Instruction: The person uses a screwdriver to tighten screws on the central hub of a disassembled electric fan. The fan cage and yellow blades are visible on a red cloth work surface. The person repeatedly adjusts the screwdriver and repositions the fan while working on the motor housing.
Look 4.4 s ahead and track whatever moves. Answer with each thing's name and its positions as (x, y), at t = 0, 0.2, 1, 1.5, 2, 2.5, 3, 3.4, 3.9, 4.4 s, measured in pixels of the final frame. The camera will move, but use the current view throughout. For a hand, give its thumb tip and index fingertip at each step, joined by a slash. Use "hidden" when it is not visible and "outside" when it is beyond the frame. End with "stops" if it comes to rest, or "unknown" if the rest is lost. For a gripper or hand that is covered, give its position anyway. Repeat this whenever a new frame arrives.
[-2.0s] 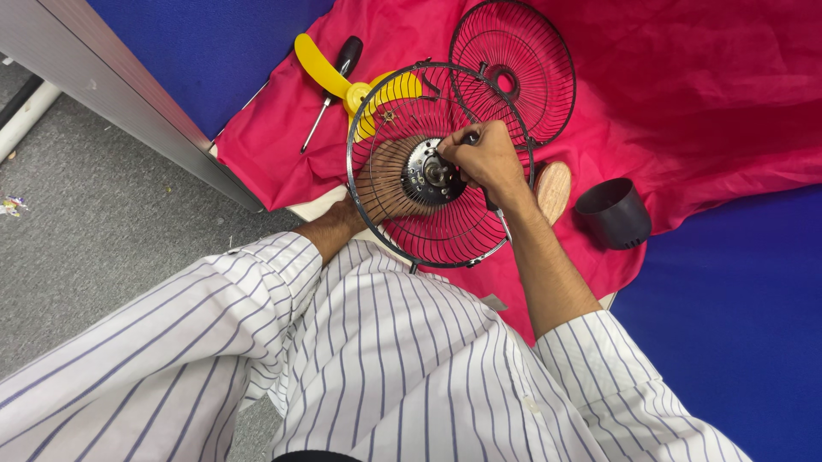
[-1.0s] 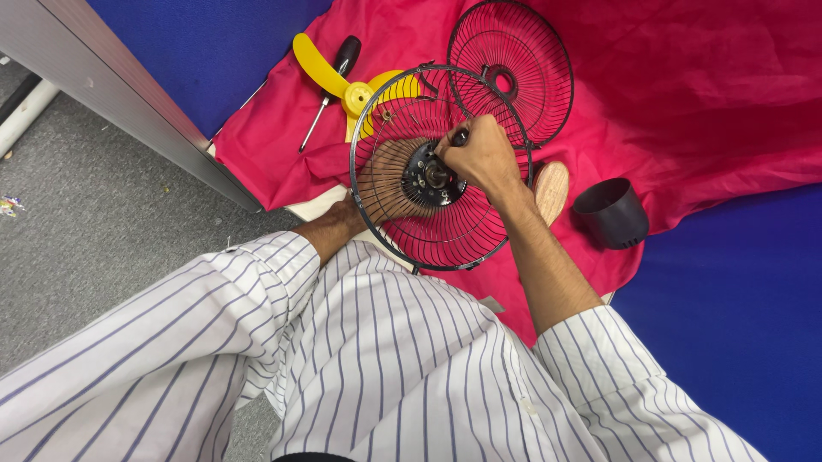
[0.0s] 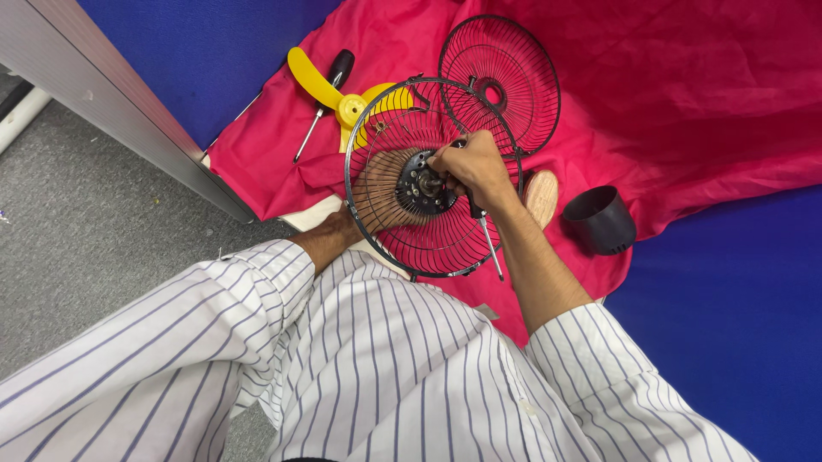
black-handled screwdriver: (477, 205) (479, 206) (513, 115) (509, 122) (508, 125) (505, 129) (489, 120) (490, 113) (496, 119) (498, 121)
left hand: (434, 217)/(432, 160) (431, 222)/(429, 162) (428, 220)/(432, 163) (441, 214)/(446, 152) stops
right hand: (435, 158)/(440, 166) (439, 162)/(446, 168) (521, 90)/(541, 46) (510, 104)/(546, 91) (507, 111)/(540, 91) (501, 118)/(536, 97) (487, 128)/(507, 58) (483, 114)/(519, 39) (489, 122)/(543, 47) (490, 121)/(534, 57)

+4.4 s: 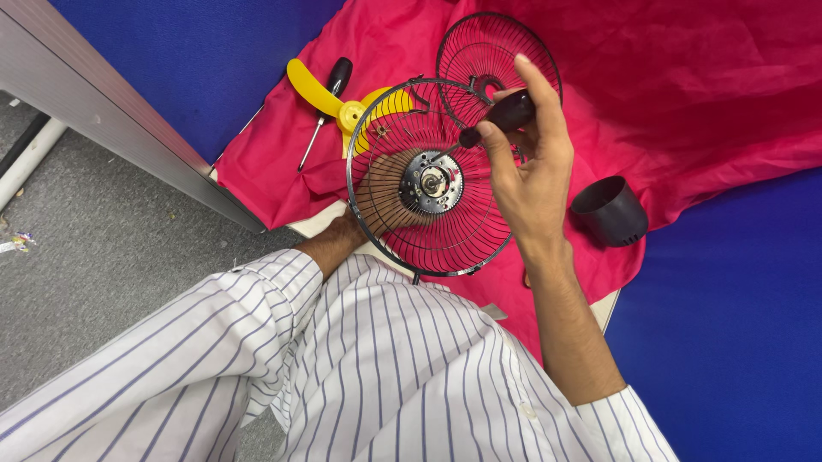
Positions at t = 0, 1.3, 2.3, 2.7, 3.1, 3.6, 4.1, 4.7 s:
right hand: (479, 124)/(518, 60) (470, 132)/(507, 83) (471, 124)/(512, 55) (469, 131)/(504, 64) (474, 129)/(501, 74) (483, 121)/(520, 43) (463, 124)/(489, 49) (475, 128)/(500, 43)

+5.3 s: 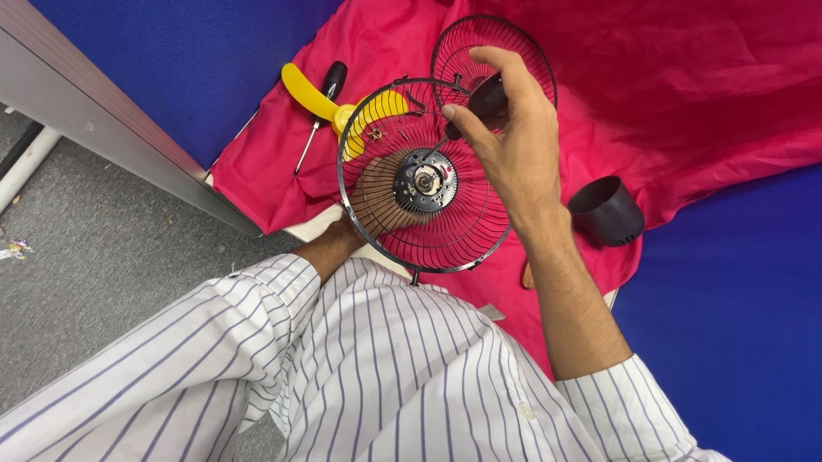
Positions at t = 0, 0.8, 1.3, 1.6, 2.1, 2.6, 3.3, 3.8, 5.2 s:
right hand: (451, 111)/(476, 54) (447, 105)/(474, 45) (463, 119)/(492, 61) (464, 127)/(489, 66) (453, 117)/(486, 54) (462, 114)/(500, 72) (474, 117)/(504, 47) (460, 112)/(476, 59) (461, 126)/(486, 51)

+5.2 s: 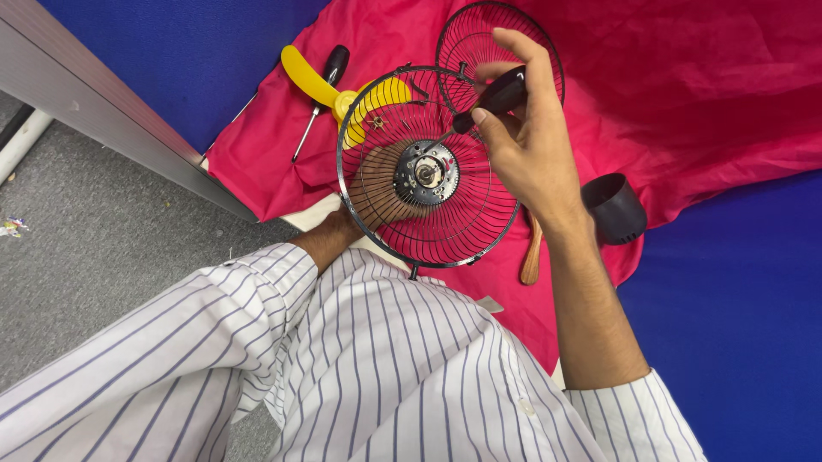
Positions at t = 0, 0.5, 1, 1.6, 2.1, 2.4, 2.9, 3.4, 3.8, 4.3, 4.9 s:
right hand: (469, 112)/(499, 31) (469, 101)/(507, 58) (470, 96)/(518, 21) (472, 109)/(508, 57) (466, 108)/(510, 51) (472, 106)/(519, 47) (463, 104)/(517, 45) (462, 110)/(505, 40) (483, 91)/(511, 39) (472, 93)/(505, 55) (464, 92)/(510, 71)

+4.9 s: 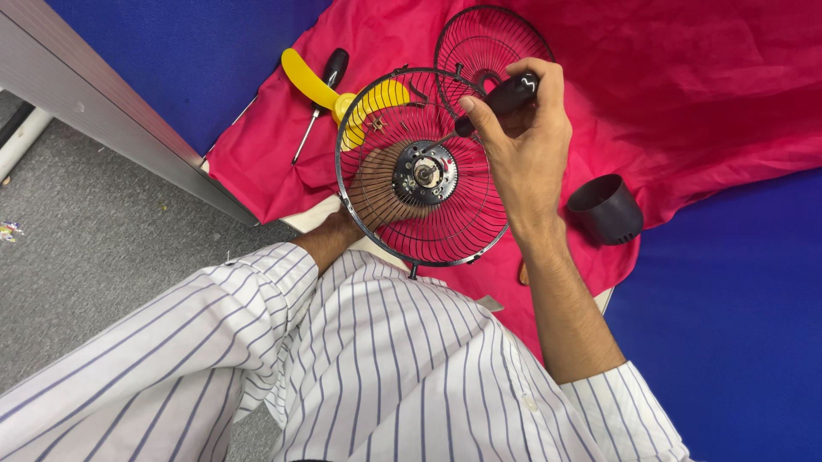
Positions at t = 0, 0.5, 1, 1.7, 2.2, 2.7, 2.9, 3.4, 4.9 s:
black-handled screwdriver: (484, 112) (567, 114) (581, 219) (519, 235) (520, 237) (520, 245) (520, 244) (517, 250) (526, 166)
right hand: (464, 97)/(510, 76) (598, 88)/(667, 70) (586, 161)/(591, 164) (502, 195)/(505, 196) (507, 191)/(507, 198) (507, 201)/(508, 206) (507, 201)/(508, 207) (503, 205)/(505, 209) (535, 140)/(553, 138)

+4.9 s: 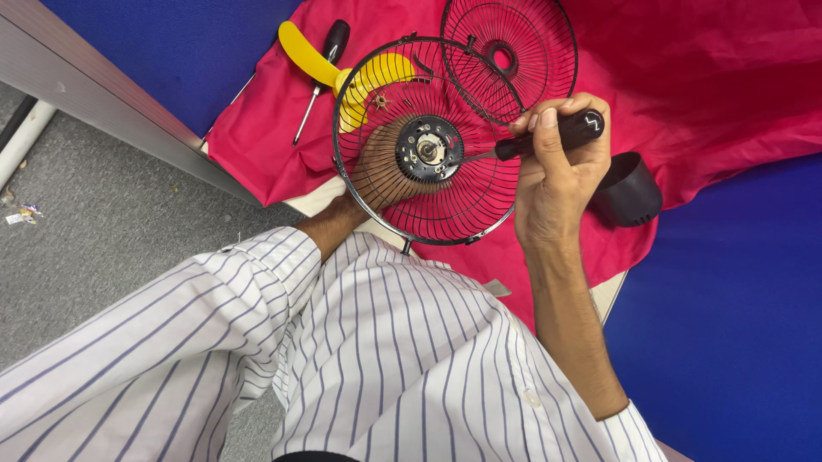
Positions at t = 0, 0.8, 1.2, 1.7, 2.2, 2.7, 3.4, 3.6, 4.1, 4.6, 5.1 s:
black wire fan cage with motor hub: (429, 146) (428, 150) (441, 164) (442, 164) (442, 162) (443, 162) (441, 164) (445, 168) stops
black-handled screwdriver: (533, 142) (519, 148) (539, 140) (478, 177) (466, 185) (475, 184) (494, 178) (489, 172) (483, 172) (479, 175) (474, 169)
left hand: (446, 188)/(433, 129) (440, 192)/(431, 132) (441, 205)/(445, 147) (425, 195)/(429, 154) (441, 203)/(443, 141) (436, 208)/(435, 149) (418, 193)/(421, 158) (421, 194)/(426, 158) unknown
right hand: (543, 114)/(563, 110) (529, 117)/(549, 114) (485, 113)/(499, 111) (451, 188)/(464, 184) (445, 187)/(455, 189) (450, 188)/(452, 191) (464, 175)/(463, 178) (461, 171)/(459, 167) (458, 172)/(460, 169) (454, 182)/(457, 182) (457, 185)/(474, 185)

